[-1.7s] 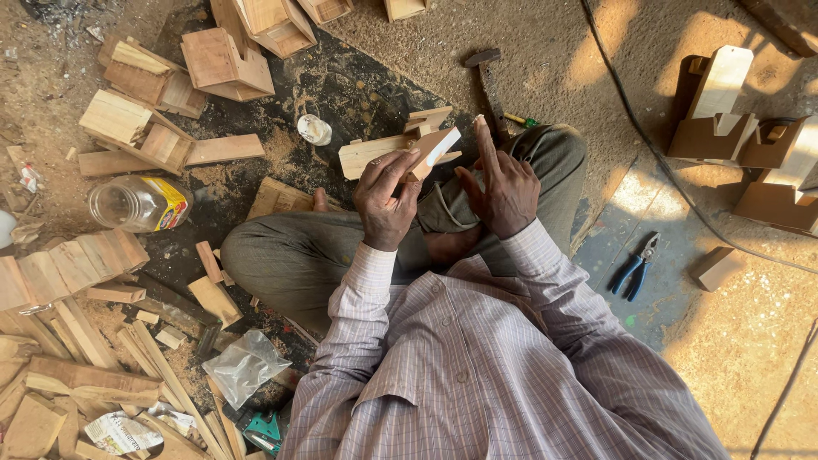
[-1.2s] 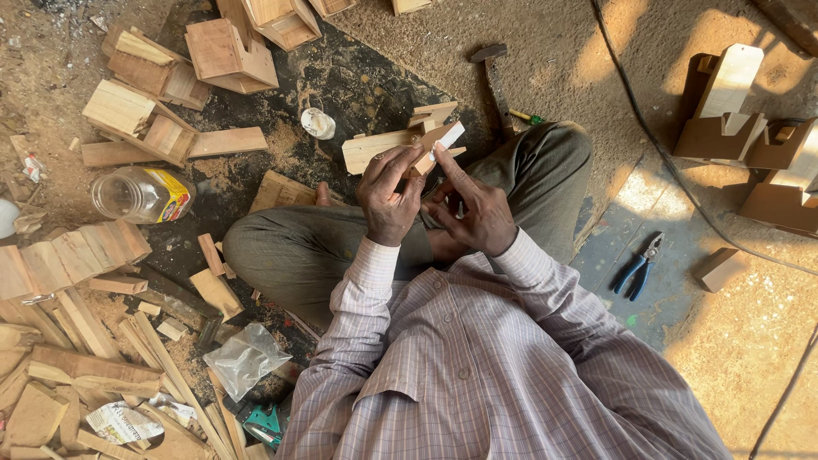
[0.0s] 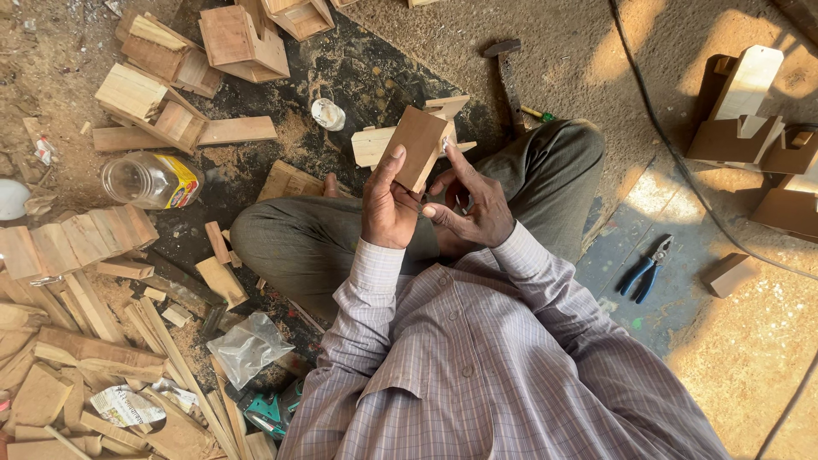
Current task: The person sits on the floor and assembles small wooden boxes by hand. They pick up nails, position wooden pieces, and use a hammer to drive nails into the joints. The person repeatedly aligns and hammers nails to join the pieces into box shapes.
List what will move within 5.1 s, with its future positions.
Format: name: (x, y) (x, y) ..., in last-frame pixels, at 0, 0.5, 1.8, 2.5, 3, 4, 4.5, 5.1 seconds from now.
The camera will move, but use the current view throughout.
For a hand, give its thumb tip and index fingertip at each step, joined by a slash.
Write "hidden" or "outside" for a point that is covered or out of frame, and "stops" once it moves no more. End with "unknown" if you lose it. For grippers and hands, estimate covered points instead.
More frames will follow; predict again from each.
small flat wooden panel: (414, 147) (413, 150) (414, 154) (421, 157) (414, 154) (423, 160) (399, 147) (438, 139)
left hand: (392, 156)/(401, 145) (389, 157)/(400, 149) (388, 162)/(396, 158) (398, 164)/(402, 155) (401, 166)/(396, 162) (422, 177)/(402, 177) (378, 159)/(380, 153) (425, 134)/(421, 136)
right hand: (426, 214)/(452, 138) (421, 213)/(438, 153) (442, 168)/(455, 135) (434, 191)/(435, 152) (450, 163)/(470, 117) (468, 151)/(475, 99) (466, 159)/(512, 107) (466, 159)/(503, 117)

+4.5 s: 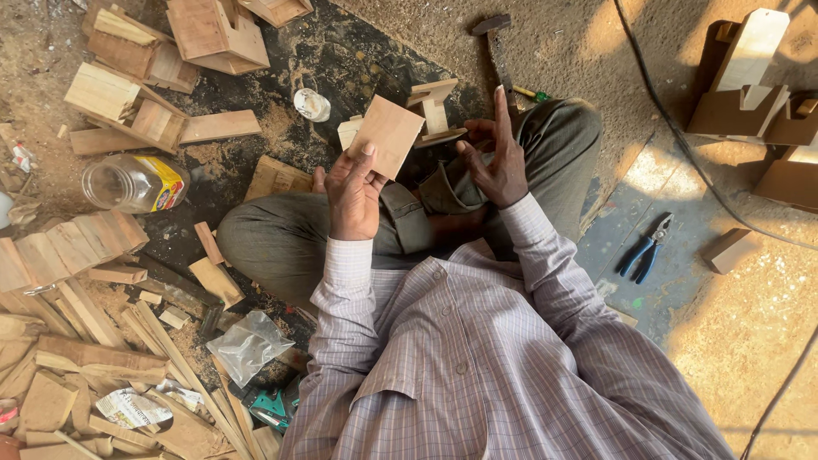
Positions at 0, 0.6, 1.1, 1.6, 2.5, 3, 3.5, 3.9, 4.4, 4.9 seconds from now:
small flat wooden panel: (386, 135) (427, 124) (429, 123) (428, 123) (430, 127) (430, 128) (431, 126) (432, 124) (428, 128) (433, 150)
partly built wooden box with long back: (428, 115) (428, 115) (428, 115) (428, 115) (428, 115) (428, 115) (428, 115) (428, 115) (415, 102) (399, 94)
left hand: (365, 150)/(367, 143) (413, 119)/(410, 121) (418, 123)/(414, 118) (430, 138)/(414, 109) (417, 96)/(408, 124) (416, 98)/(412, 117) (416, 94)/(412, 114) (418, 91)/(414, 114) (391, 92)/(407, 114) (372, 149)/(373, 105)
right hand: (457, 144)/(502, 88) (456, 144)/(494, 98) (458, 138)/(492, 101) (456, 140)/(494, 100) (453, 144)/(489, 99) (452, 145)/(487, 102) (451, 144)/(485, 100) (458, 137)/(488, 98) (435, 78)/(439, 89) (436, 102)/(445, 71)

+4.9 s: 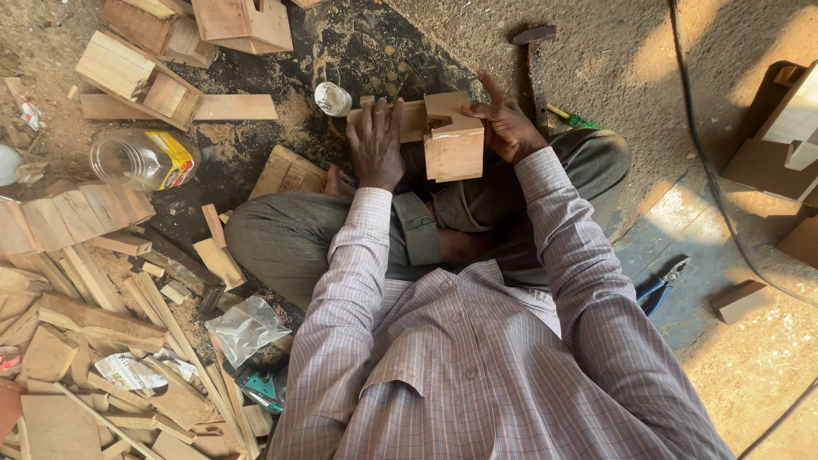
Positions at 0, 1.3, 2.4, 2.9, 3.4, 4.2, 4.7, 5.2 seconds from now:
small flat wooden panel: (454, 155) hidden hidden hidden hidden hidden hidden (456, 127)
partly built wooden box with long back: (431, 124) (425, 91) (426, 91) (422, 91) (423, 92) (423, 93) (420, 84) (420, 84)
left hand: (391, 144)/(397, 100) (440, 155)/(441, 135) (437, 149)/(437, 138) (438, 150)/(441, 136) (431, 150)/(430, 131) (434, 148)/(432, 131) (443, 145)/(433, 117) (244, 278)/(238, 281)
right hand: (464, 107)/(478, 70) (454, 152)/(469, 81) (467, 141)/(490, 81) (457, 139)/(501, 87) (459, 138)/(502, 87) (461, 137)/(500, 87) (478, 122)/(512, 74) (495, 106)/(529, 56)

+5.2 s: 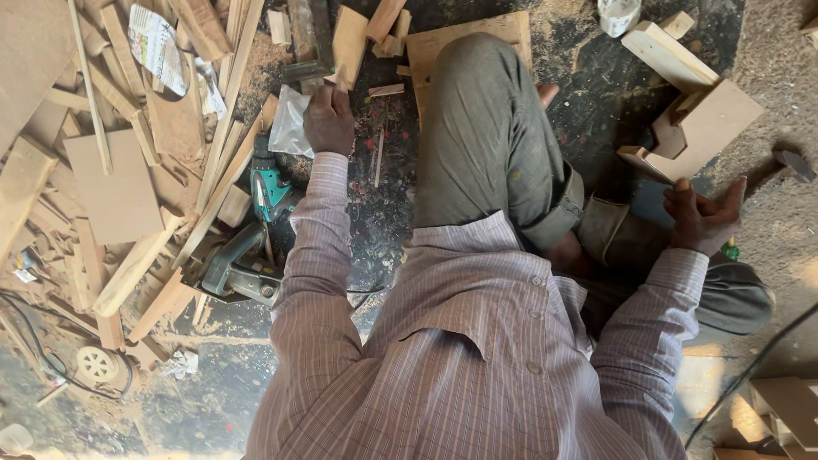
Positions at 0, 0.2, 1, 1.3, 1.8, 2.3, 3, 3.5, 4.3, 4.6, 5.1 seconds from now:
left hand: (348, 85)/(338, 81) (355, 141)/(330, 112) (341, 143)/(331, 125) (334, 149)/(332, 112) (350, 129)/(338, 114) (352, 125)/(344, 113) (366, 114)/(368, 113) (355, 109)/(368, 102) (542, 98)/(548, 91) (648, 163)/(666, 157) (626, 162)/(640, 149)
right hand: (681, 181)/(743, 173) (687, 179)/(750, 170) (693, 178)/(753, 172) (693, 180)/(753, 173) (693, 178)/(753, 172) (692, 179)/(753, 174) (692, 179)/(751, 175) (688, 181)/(749, 176) (658, 178)/(716, 174) (641, 178)/(692, 176) (630, 177)/(688, 173)

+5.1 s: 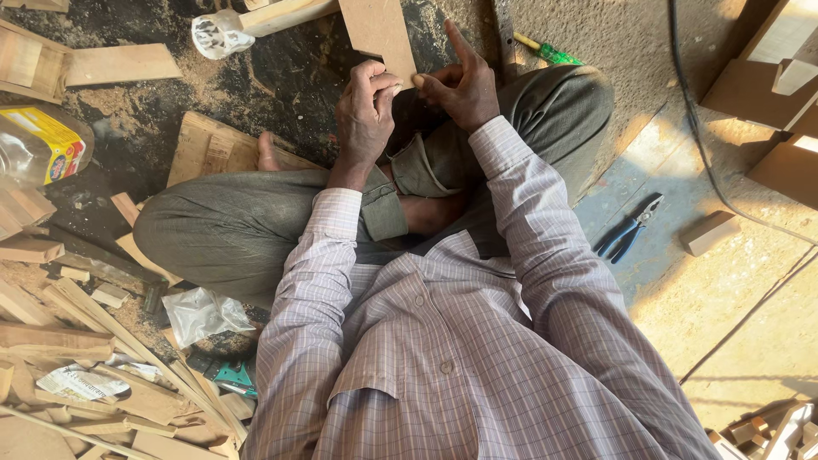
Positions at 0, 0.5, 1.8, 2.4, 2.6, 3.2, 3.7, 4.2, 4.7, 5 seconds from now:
hammer with wooden handle: (504, 28) (504, 28) (470, 68) (473, 98) (461, 97) (455, 103) (446, 103) (444, 95) (452, 107) (441, 99)
small metal nail: (400, 86) (401, 89) (408, 84) stops
left hand: (393, 84)/(383, 70) (390, 84)/(381, 73) (404, 84)/(392, 70) (412, 80)/(397, 66) (413, 79)/(398, 66) (410, 78)/(400, 67) (409, 79)/(397, 65) stops
right hand: (416, 81)/(453, 19) (414, 82)/(451, 20) (473, 120)/(499, 72) (468, 141)/(490, 104) (471, 138)/(489, 85) (463, 134)/(473, 93) (460, 134)/(463, 92) (464, 134)/(462, 91) (462, 133)/(471, 91) (459, 137)/(458, 93)

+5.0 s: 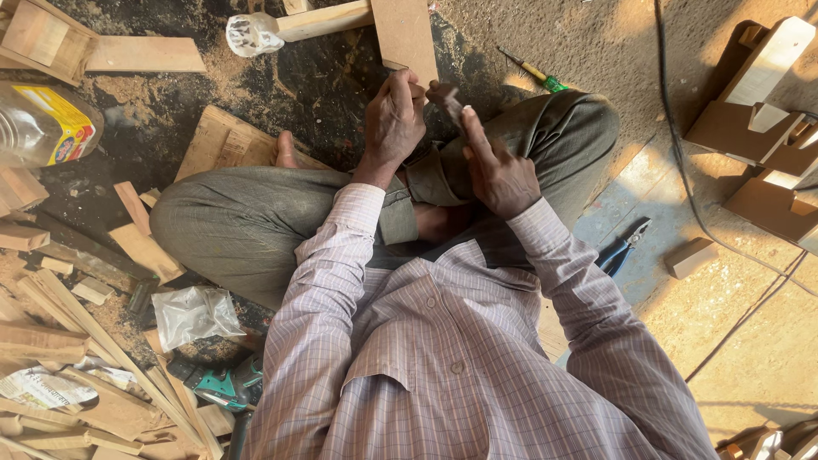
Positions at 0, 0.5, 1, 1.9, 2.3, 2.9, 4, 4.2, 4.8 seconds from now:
hammer with wooden handle: (458, 115) (475, 104) (474, 105) (461, 110) (474, 106) (453, 106) (468, 100) (461, 108) (476, 113)
left hand: (419, 95)/(413, 80) (434, 110)/(414, 74) (421, 104)/(412, 75) (417, 102)/(418, 74) (418, 100)/(420, 72) (416, 96)/(422, 72) (410, 95)/(420, 67) (416, 99)/(420, 72) (417, 95)/(418, 68)
right hand: (469, 154)/(472, 111) (475, 142)/(494, 97) (474, 141)/(494, 97) (468, 149)/(479, 107) (474, 144)/(494, 105) (462, 151)/(471, 106) (463, 141)/(484, 99) (464, 148)/(475, 112) (470, 148)/(491, 115)

